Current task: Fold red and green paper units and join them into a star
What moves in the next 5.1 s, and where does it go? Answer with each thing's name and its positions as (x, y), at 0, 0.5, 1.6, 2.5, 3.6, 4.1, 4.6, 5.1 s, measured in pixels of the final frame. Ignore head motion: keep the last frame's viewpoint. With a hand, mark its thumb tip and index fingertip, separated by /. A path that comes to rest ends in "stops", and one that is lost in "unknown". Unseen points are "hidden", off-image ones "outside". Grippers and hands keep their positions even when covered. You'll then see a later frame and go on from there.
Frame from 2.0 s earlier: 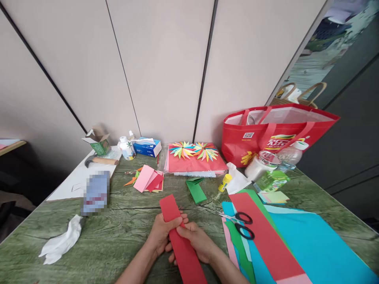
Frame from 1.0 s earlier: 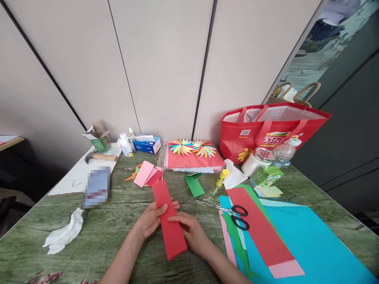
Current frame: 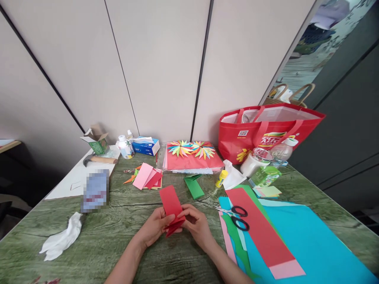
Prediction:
left hand: (178, 217)/(181, 213) (180, 216)/(182, 208) (168, 204)/(168, 197) (168, 205)/(169, 201) (165, 203)/(166, 201) (166, 203)/(165, 201) (165, 202)/(163, 199) (162, 200)/(161, 199)
right hand: (178, 220)/(178, 218) (183, 212)/(182, 217) (183, 212)/(184, 205) (185, 211)/(186, 206) (187, 208)/(187, 209) (186, 210)/(186, 204) (185, 209)/(186, 210) (185, 212)/(186, 210)

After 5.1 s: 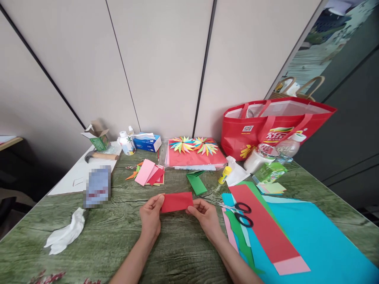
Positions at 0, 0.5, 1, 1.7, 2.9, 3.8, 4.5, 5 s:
red folded paper strip: (177, 202) (183, 211) (187, 219) (186, 200) (172, 223) (173, 218) (171, 217) (175, 206)
left hand: (164, 197)/(163, 195) (173, 202)/(173, 200) (181, 211)/(178, 213) (181, 207)/(182, 209) (178, 206)/(175, 206) (170, 198)/(171, 206) (166, 196)/(168, 198) (165, 195)/(164, 187)
right hand: (188, 208)/(188, 206) (189, 205)/(189, 204) (189, 206)/(192, 213) (187, 212)/(188, 209) (181, 229)/(181, 232) (178, 226)/(182, 227) (179, 220)/(178, 222) (183, 215)/(185, 221)

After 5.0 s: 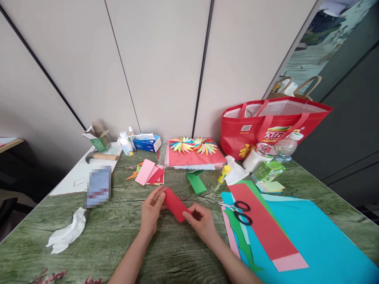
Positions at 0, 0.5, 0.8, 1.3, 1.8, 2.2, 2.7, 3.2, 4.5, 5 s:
red folded paper strip: (175, 205) (175, 207) (176, 207) (194, 202) (186, 207) (172, 196) (176, 204) (179, 199) (183, 201) (180, 200)
left hand: (165, 193)/(164, 187) (168, 194)/(166, 182) (171, 197)/(172, 187) (180, 210)/(178, 188) (177, 210)/(178, 190) (170, 196)/(174, 195) (174, 200)/(176, 198) (179, 203)/(183, 199) (184, 207)/(183, 200) (181, 205)/(181, 199)
right hand: (183, 214)/(186, 219) (178, 228)/(180, 210) (188, 210)/(188, 204) (198, 202)/(205, 188) (191, 209)/(191, 196) (184, 214)/(186, 198) (185, 218)/(180, 205) (189, 205)/(186, 206) (190, 203)/(192, 207) (186, 209)/(187, 206)

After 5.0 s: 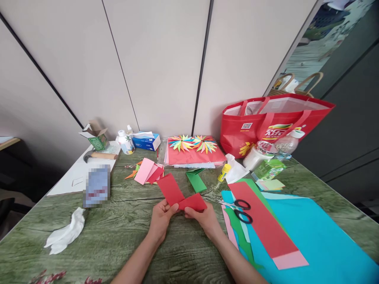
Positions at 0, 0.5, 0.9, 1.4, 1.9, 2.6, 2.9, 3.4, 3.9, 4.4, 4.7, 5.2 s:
red folded paper strip: (179, 200) (178, 199) (181, 201) (176, 197) (185, 200) (191, 203) (191, 209) (190, 207) (186, 218) stops
left hand: (181, 204)/(181, 198) (180, 204)/(179, 198) (181, 205)/(182, 199) (179, 203)/(178, 197) (186, 208)/(187, 200) (182, 210)/(185, 201) (186, 219)/(192, 212) (173, 206)/(184, 209) (189, 219)/(188, 210) (192, 221)/(186, 222) stops
right hand: (186, 208)/(186, 205) (185, 208)/(187, 205) (182, 211)/(183, 207) (187, 208)/(186, 202) (191, 204)/(191, 202) (194, 200)/(195, 199) (194, 200)/(195, 199) (192, 203)/(193, 202) (188, 207)/(190, 212) stops

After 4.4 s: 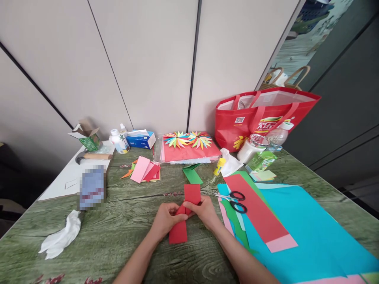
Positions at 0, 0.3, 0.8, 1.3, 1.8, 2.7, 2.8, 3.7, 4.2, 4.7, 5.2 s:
red folded paper strip: (184, 213) (185, 214) (184, 214) (185, 216) (187, 214) (187, 214) (187, 216) (183, 215) (186, 219) (184, 220) (177, 208)
left hand: (189, 216)/(184, 217) (187, 213)/(186, 216) (188, 215)/(186, 216) (190, 216)/(180, 220) (189, 215)/(187, 223) (189, 214)/(185, 224) (188, 212)/(187, 223) (191, 214)/(190, 217) (193, 218)/(188, 226) (193, 224)/(187, 225) (180, 205)/(179, 202)
right hand: (184, 202)/(186, 205) (183, 202)/(187, 206) (183, 203)/(188, 207) (184, 204)/(191, 209) (184, 205)/(189, 205) (185, 205)/(191, 204) (184, 207)/(191, 207) (186, 199)/(187, 204) (183, 205)/(187, 198) (182, 205)/(187, 195) (189, 195)/(192, 186)

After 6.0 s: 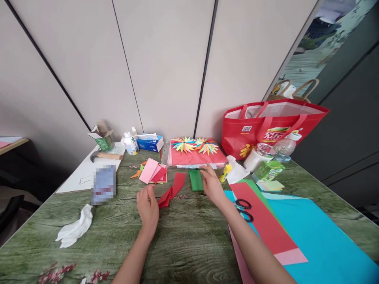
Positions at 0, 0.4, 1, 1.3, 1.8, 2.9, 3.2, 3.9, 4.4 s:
red folded paper strip: (172, 191) (174, 188) (177, 183) (179, 181) (182, 178) stops
green folded paper strip: (196, 180) (218, 173) (210, 188) (205, 190) (183, 195) (187, 200) (185, 203) (180, 201) (179, 203)
left hand: (151, 189)/(156, 186) (169, 193)/(159, 186) (173, 195)/(167, 186) (173, 194)/(164, 179) (181, 198)/(183, 203) (184, 198)/(184, 205) (185, 201)/(184, 209) (181, 198)/(178, 208) (181, 198)/(174, 205)
right hand: (206, 178)/(196, 172) (228, 172)/(229, 167) (218, 189)/(220, 181) (215, 192)/(216, 184) (201, 200)/(202, 193) (194, 204)/(196, 197) (192, 207)/(195, 198) (189, 207)/(189, 195) (183, 222)/(187, 200)

